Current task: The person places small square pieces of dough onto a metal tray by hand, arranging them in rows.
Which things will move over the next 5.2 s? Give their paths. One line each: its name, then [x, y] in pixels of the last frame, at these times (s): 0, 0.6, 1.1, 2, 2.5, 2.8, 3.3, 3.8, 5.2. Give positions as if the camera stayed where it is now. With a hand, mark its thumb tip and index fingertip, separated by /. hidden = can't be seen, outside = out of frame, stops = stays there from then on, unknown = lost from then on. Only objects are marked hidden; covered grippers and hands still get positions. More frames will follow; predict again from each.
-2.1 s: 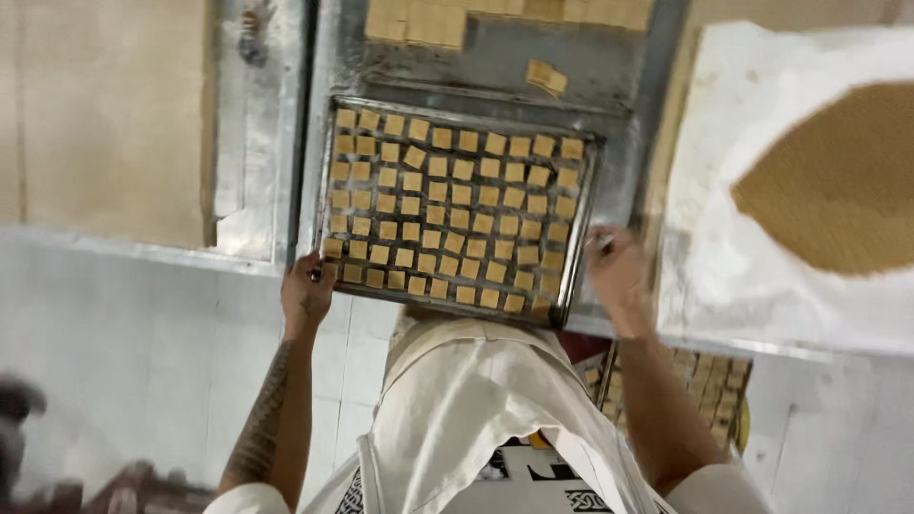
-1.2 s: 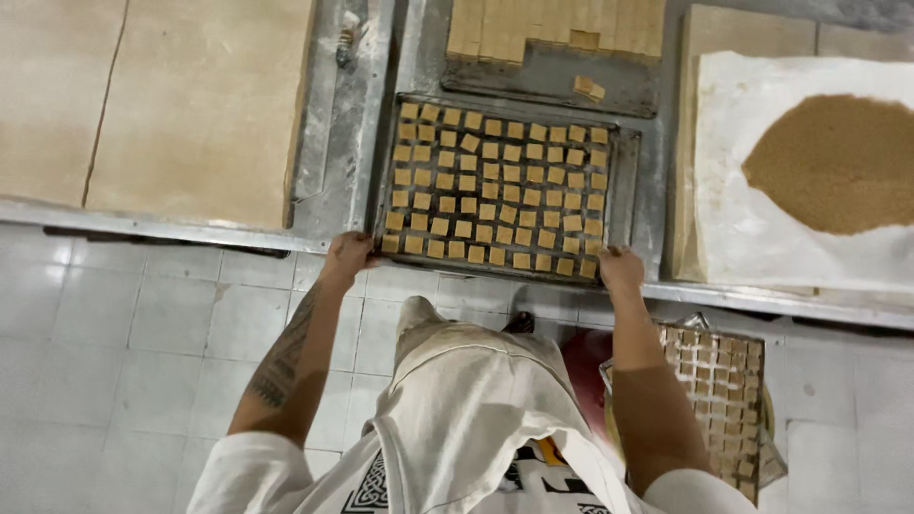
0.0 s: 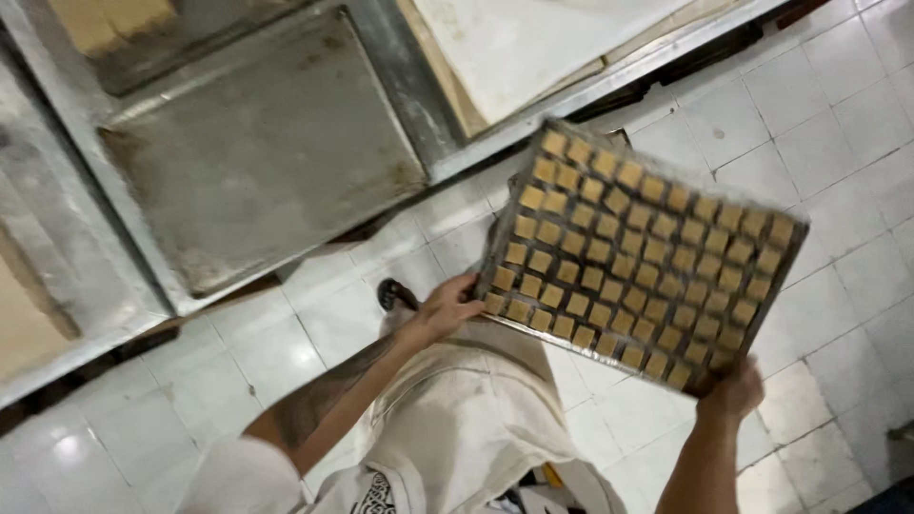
metal tray filled with dough squares: [638, 257] [652, 258] [646, 219] [682, 220] stops
grey metal baking tray: [264, 154] [264, 154] [264, 154] [270, 199] [293, 132] stops
left hand: [486, 304]/[488, 281] [541, 281]/[512, 253] [531, 237]/[504, 206] [285, 304]/[273, 277] [252, 187]/[256, 171] outside outside [288, 104]/[269, 97] [268, 174]/[271, 169]
right hand: [753, 351]/[737, 357] [743, 352]/[727, 336] [731, 314]/[722, 318] [475, 200]/[480, 179] outside outside outside [333, 91]/[337, 63] [328, 176]/[328, 170]

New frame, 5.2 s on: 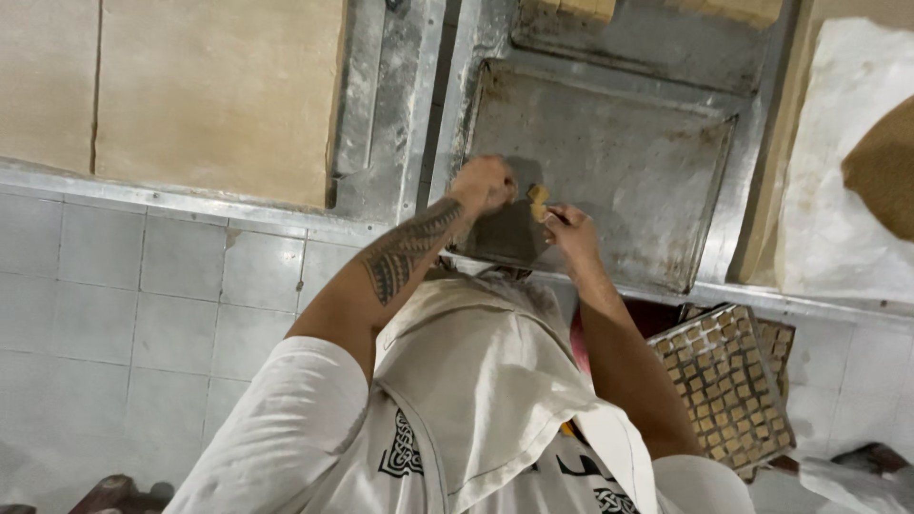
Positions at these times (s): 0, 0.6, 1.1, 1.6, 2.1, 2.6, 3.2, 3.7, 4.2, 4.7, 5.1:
small dough square: [541, 211] [473, 230] stops
small dough square: hidden [482, 169] [461, 215] hidden hidden hidden hidden hidden [490, 236] hidden hidden
small dough square: hidden hidden hidden [494, 230] [487, 234] hidden hidden hidden [518, 242] [518, 242] hidden
small dough square: [537, 193] [537, 193] [537, 193] [537, 193] [537, 193] [538, 193] [564, 221] [559, 241] [539, 245] stops
small dough square: hidden hidden hidden hidden hidden hidden hidden hidden [505, 187] [523, 201] [565, 241]
left hand: [508, 190]/[506, 187] [479, 166]/[477, 176] [452, 213]/[460, 217] [461, 244]/[462, 215] [455, 244]/[463, 223] [498, 211]/[497, 185] [524, 232]/[516, 224] [511, 245]/[523, 221] [462, 215]/[458, 192] [502, 245]/[506, 219] [527, 243]/[540, 228]
right hand: [547, 217]/[543, 212] [483, 230]/[485, 213] [473, 224]/[479, 204] [494, 240]/[500, 217] [484, 247]/[489, 223] [532, 202]/[546, 186] [549, 233]/[553, 222] [541, 253]/[550, 230] [506, 197]/[510, 178] [524, 209]/[531, 198] [563, 252]/[567, 230]

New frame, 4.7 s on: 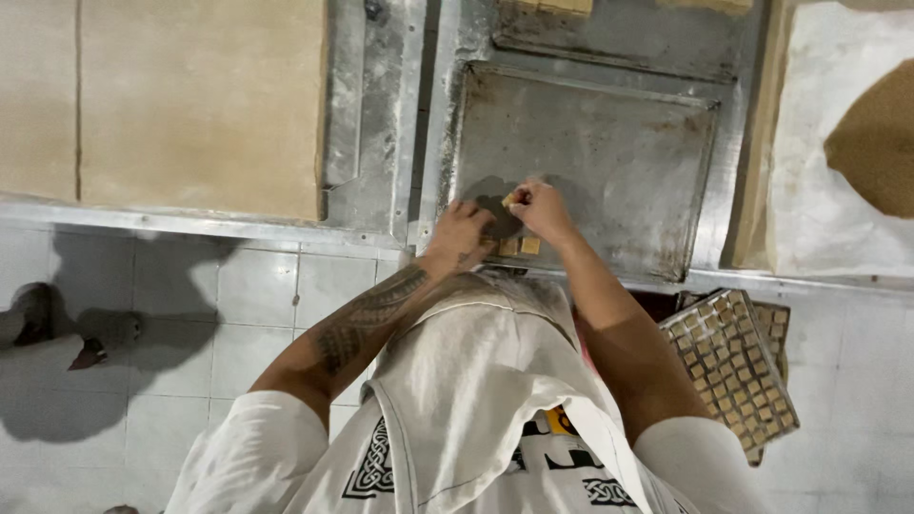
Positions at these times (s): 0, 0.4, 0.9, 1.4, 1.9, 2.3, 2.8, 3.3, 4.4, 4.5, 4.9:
notched stack of dough squares: hidden hidden hidden hidden hidden hidden [713, 20] [577, 160] [597, 134] stops
stack of dough squares: hidden hidden hidden hidden hidden hidden hidden hidden outside outside [668, 76]
small dough square: [510, 200] [555, 239] [520, 258] stops
left hand: [491, 247]/[493, 220] [517, 243]/[529, 226] [486, 261]/[482, 231] [470, 238]/[465, 230] [467, 238]/[460, 226] [465, 238]/[462, 228] [476, 240]/[475, 233] [495, 239]/[494, 226] [477, 234]/[472, 224] stops
right hand: [511, 208]/[519, 196] [554, 250]/[556, 227] [586, 197]/[593, 184] outside outside/[724, 1] outside outside [594, 156]/[584, 142] outside outside [704, 67]/[703, 51]

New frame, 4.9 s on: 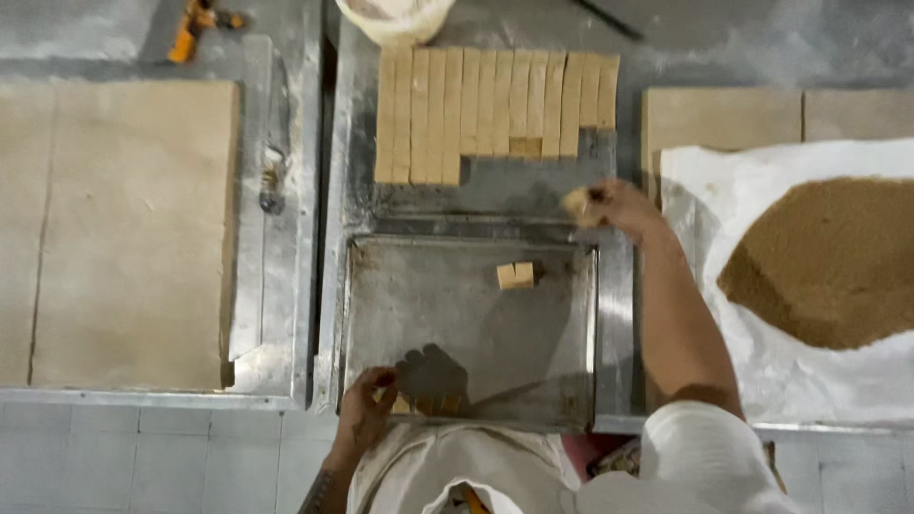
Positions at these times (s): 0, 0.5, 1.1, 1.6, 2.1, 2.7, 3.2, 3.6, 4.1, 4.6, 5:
stack of dough squares: [583, 206] [545, 268] stops
stack of dough squares: hidden hidden [577, 135] [559, 137] [411, 274] stops
stack of dough squares: hidden hidden hidden hidden hidden [561, 145] [545, 145] [550, 130] [497, 249] [475, 332] [492, 325]
left hand: [393, 386]/[393, 370] [402, 380]/[401, 367] [389, 377]/[389, 363] [388, 373]/[389, 361] [380, 380]/[381, 365] [363, 400]/[360, 390] [365, 400]/[364, 390] [368, 395]/[366, 383] [368, 366]/[368, 351] [457, 343]/[458, 317] [474, 317]/[477, 308]
right hand: [584, 213]/[583, 198] [575, 167]/[587, 155] [580, 121]/[588, 125] [560, 137]/[559, 139] [485, 198]/[485, 190] [560, 121]/[565, 125] [550, 130]/[548, 130] [551, 128]/[561, 127] [503, 246]/[500, 233] [484, 328]/[487, 306] [501, 328]/[504, 314]

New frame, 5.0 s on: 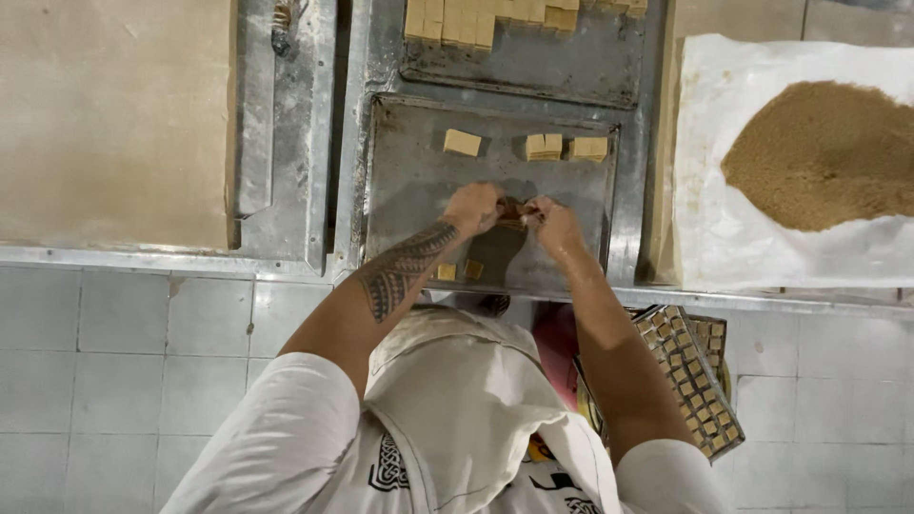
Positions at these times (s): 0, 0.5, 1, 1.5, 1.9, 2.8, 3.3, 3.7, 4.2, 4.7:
small dough square: hidden hidden hidden hidden hidden [476, 209] [491, 235] [503, 255] [518, 281] [518, 281]
small dough square: hidden hidden hidden hidden hidden [507, 215] [542, 279] stops
left hand: [495, 208]/[497, 200] [473, 272]/[472, 258] [438, 293]/[441, 264] [469, 290]/[474, 264] [478, 273]/[477, 241] [477, 210]/[468, 202] [517, 289]/[523, 275] [511, 291]/[519, 263] [467, 212]/[474, 192] [468, 204]/[455, 202]
right hand: [525, 219]/[528, 205] [496, 273]/[498, 254] [464, 294]/[466, 268] [501, 293]/[503, 266] [507, 273]/[511, 249] [507, 216]/[510, 207] [545, 288]/[547, 276] [540, 291]/[544, 264] [502, 218]/[502, 193] [565, 238]/[568, 238]

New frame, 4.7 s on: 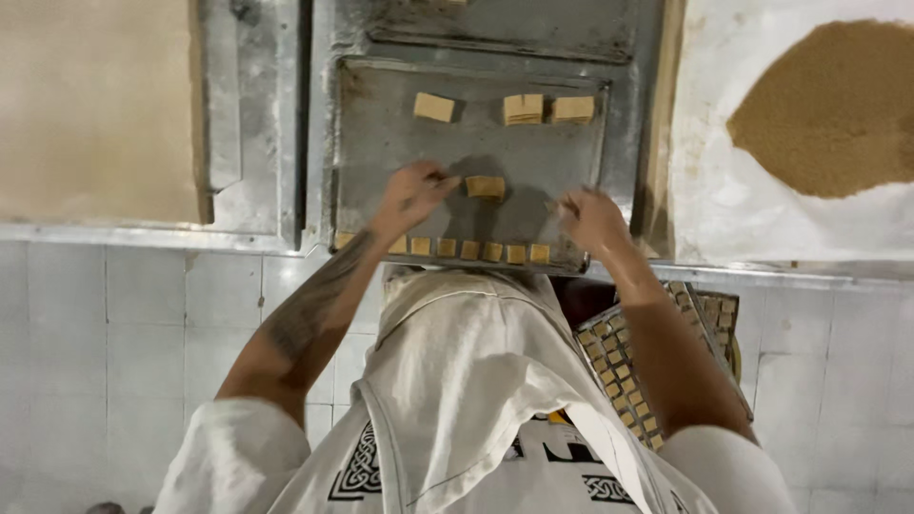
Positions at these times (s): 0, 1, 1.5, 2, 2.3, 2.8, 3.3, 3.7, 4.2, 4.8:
small dough square: [448, 183] [334, 216] [344, 221] [354, 226] stops
left hand: [455, 182]/[443, 180] [344, 218]/[337, 210] [363, 228]/[359, 205] [443, 222]/[440, 196] [483, 209]/[492, 195] [467, 183]/[464, 187] [393, 228]/[395, 213] [388, 227]/[392, 198] [461, 206]/[461, 181] [448, 177]/[442, 171]
right hand: [559, 213]/[563, 213] [504, 231]/[511, 209] [494, 221]/[502, 202] [507, 209]/[514, 188] [512, 212]/[511, 196] [516, 199]/[518, 192] [416, 218]/[417, 204] [416, 227]/[415, 198] [512, 195]/[519, 171] [500, 188]/[502, 183]

